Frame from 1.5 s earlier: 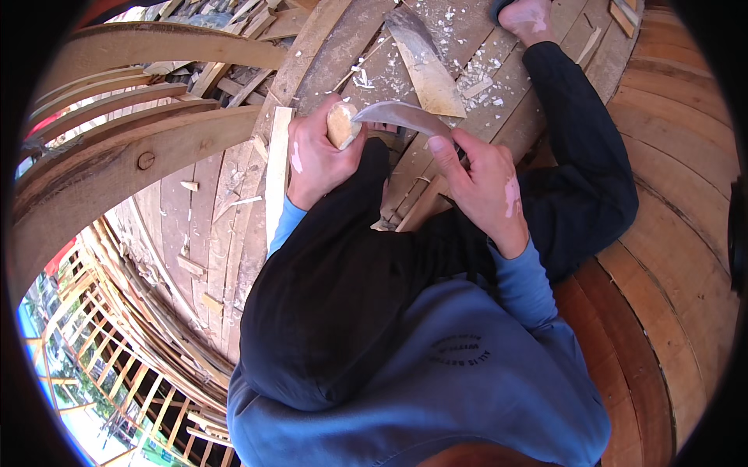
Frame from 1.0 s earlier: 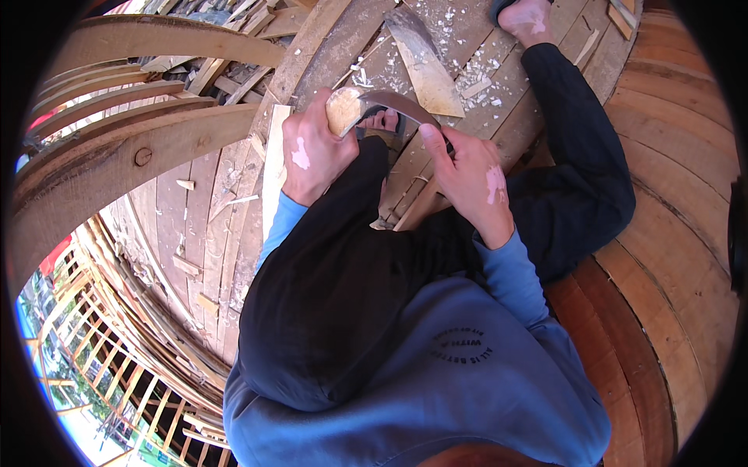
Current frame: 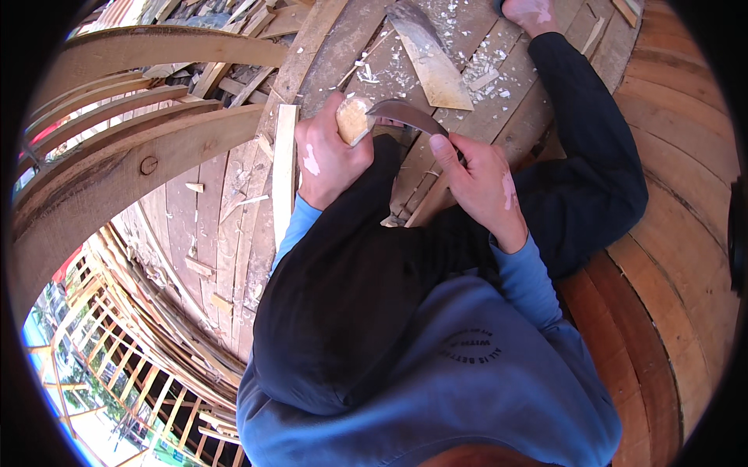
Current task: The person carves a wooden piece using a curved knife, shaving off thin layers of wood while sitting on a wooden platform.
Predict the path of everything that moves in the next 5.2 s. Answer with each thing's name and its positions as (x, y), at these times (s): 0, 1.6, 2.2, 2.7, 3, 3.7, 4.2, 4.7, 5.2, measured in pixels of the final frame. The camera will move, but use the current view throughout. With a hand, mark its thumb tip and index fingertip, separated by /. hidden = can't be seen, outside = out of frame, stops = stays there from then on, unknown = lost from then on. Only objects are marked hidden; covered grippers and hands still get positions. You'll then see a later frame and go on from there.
curved knife: (421, 120) (418, 116) (412, 115) (450, 76) (424, 106) (420, 116) (423, 125) (419, 119) (415, 113)
carved flat wooden stick: (354, 124) (353, 119) (347, 111) (359, 104) (358, 115) (355, 122) (352, 124) (347, 121) (347, 118)
left hand: (362, 121)/(353, 105) (368, 117)/(362, 115) (351, 118)/(340, 100) (372, 115)/(352, 103) (394, 116)/(373, 99) (379, 131)/(381, 110) (370, 135)/(368, 113) (364, 126)/(365, 112) (359, 123)/(359, 99)
right hand: (432, 138)/(450, 162) (431, 135)/(444, 158) (422, 131)/(436, 156) (456, 101)/(459, 133) (434, 127)/(447, 152) (434, 135)/(446, 155) (437, 142)/(448, 160) (431, 136)/(441, 156) (428, 131)/(437, 151)

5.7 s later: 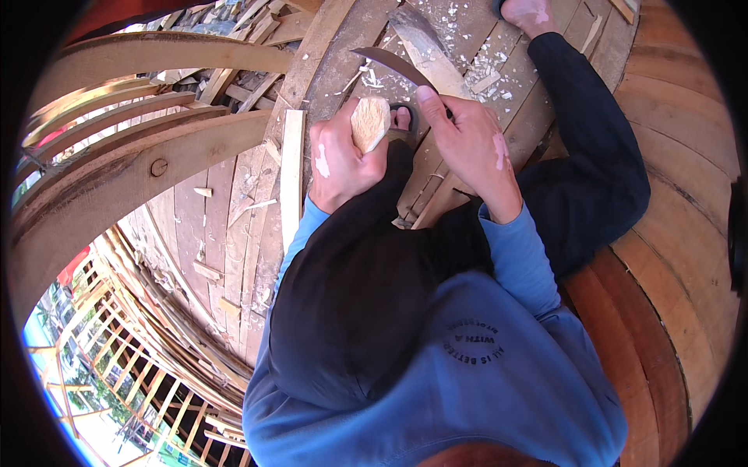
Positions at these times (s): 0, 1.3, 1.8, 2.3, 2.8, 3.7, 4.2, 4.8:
curved knife: (409, 72) (399, 108) (437, 94) (426, 128) (488, 65) (437, 114) (427, 126) (413, 104)
carved flat wooden stick: (369, 126) (347, 116) (367, 130) (367, 130) (373, 129) (370, 122) (363, 128) (383, 133)
left hand: (381, 132)/(378, 119) (366, 131)/(361, 113) (373, 139)/(371, 119) (377, 136)/(372, 119) (388, 133)/(368, 116) (398, 118)/(392, 110) (382, 130)/(384, 119) (392, 140)/(389, 123)
right hand: (419, 95)/(425, 120) (409, 118)/(419, 136) (446, 115)/(455, 137) (435, 145)/(445, 161) (494, 88)/(482, 114) (451, 133)/(464, 150) (441, 145)/(452, 158) (420, 119)/(434, 144)

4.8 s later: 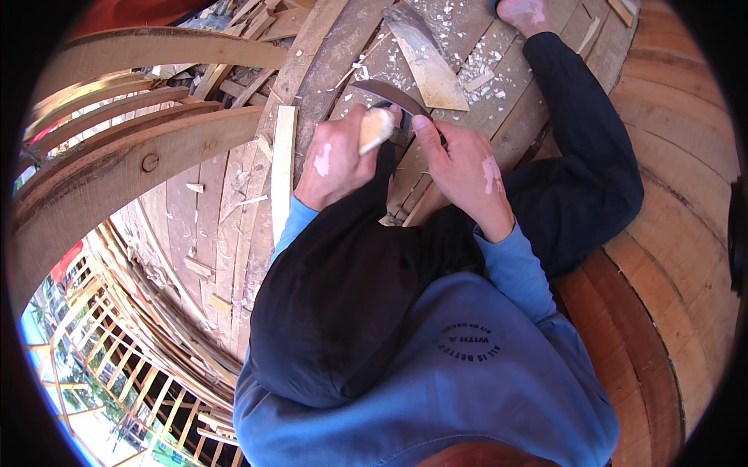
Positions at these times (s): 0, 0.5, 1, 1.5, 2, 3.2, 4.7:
curved knife: (404, 102) (419, 119) (407, 124) (440, 82) (496, 77) (509, 71) (507, 72)
carved flat wooden stick: (374, 131) (352, 131) (350, 127) (349, 124) (335, 109) (299, 15) (305, 23)
left hand: (383, 138)/(380, 121) (363, 118)/(352, 119) (357, 125)/(348, 110) (371, 112)/(346, 106) (368, 107)/(334, 92) outside outside
right hand: (410, 117)/(425, 142) (433, 135)/(449, 154) (419, 141)/(432, 154) (450, 107)/(453, 137) (483, 105)/(491, 113) (501, 93)/(505, 94) (499, 95)/(502, 100)

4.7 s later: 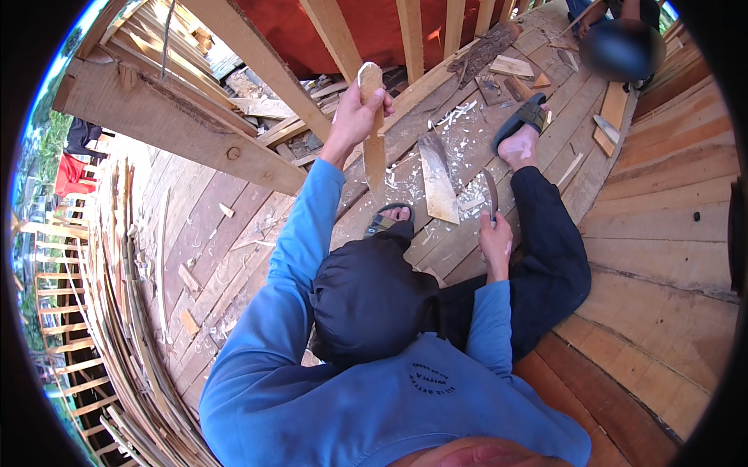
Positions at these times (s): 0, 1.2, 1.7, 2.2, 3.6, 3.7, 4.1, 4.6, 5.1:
curved knife: (493, 196) (468, 165) (439, 175) (435, 170) (415, 191) (414, 190) (423, 162) (419, 190) (418, 175)
carved flat wooden stick: (373, 123) (392, 143) (393, 159) (407, 176) (379, 182) (378, 180) (390, 184) (382, 178) (396, 189)
left hand: (382, 89)/(384, 91) (394, 150)/(386, 133) (385, 166)/(387, 149) (392, 172)/(391, 160) (377, 189)/(373, 179) (375, 189)/(370, 179) (382, 191)/(379, 179) stops
right hand: (483, 212)/(487, 220) (469, 187)/(458, 212) (447, 192)/(444, 212) (443, 183)/(439, 208) (421, 203)/(426, 227) (421, 200)/(425, 225) (424, 177)/(423, 203) (425, 200)/(428, 226) (421, 185)/(418, 205)

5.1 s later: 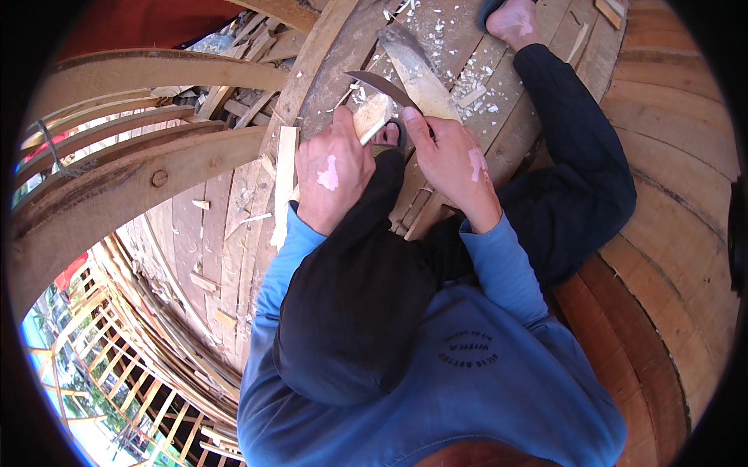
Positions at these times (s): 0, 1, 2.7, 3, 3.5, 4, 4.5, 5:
curved knife: (395, 93) (439, 62) (426, 76) (446, 84) (451, 87) (440, 92) (443, 81) (439, 90)
carved flat wooden stick: (370, 120) (378, 128) (392, 137) (397, 138) (403, 142) (404, 150) (344, 106) (321, 116)
left hand: (355, 132)/(340, 123) (375, 141)/(361, 133) (392, 153)/(380, 142) (396, 152)/(386, 146) (411, 159)/(403, 148) (420, 172)/(409, 163) (368, 114)/(362, 130) (368, 111)/(340, 116)
right hand: (405, 109)/(408, 132) (433, 98)/(430, 114) (411, 114)/(420, 110) (427, 132)/(428, 128) (431, 135)/(435, 125) (438, 140)/(436, 120) (452, 129)/(452, 115) (455, 133)/(458, 120)

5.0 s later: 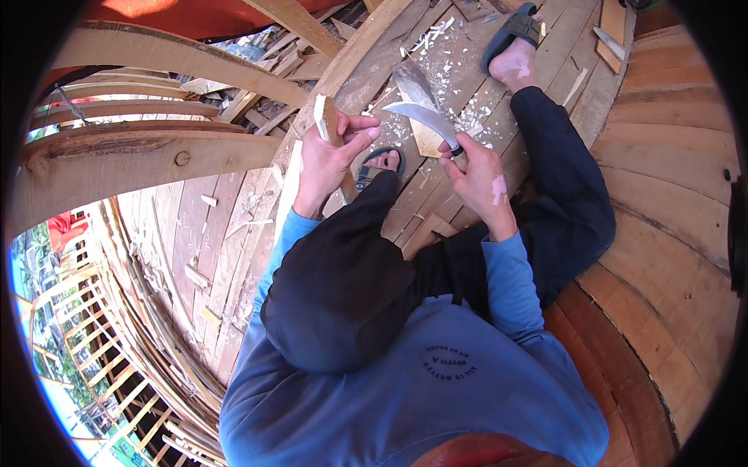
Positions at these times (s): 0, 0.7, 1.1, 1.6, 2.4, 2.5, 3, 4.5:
curved knife: (435, 121) (419, 134) (451, 109) (392, 127) (392, 131) (397, 132) (407, 130) (405, 142)
carved flat wooden stick: (332, 131) (327, 136) (319, 120) (338, 136) (354, 135) (349, 127) (350, 140) (358, 142)
left hand: (371, 132)/(347, 132) (358, 120)/(334, 124) (340, 112)/(329, 139) (351, 132)/(349, 141) (353, 142)/(343, 137) (355, 136)/(339, 132) (376, 144)/(363, 139) (364, 152)/(365, 132)
right hand: (445, 160)/(449, 149) (436, 163)/(442, 152) (452, 141)/(448, 160) (394, 145)/(410, 165) (399, 143)/(400, 159) (405, 146)/(408, 163) (416, 147)/(429, 170) (414, 159)/(428, 182)

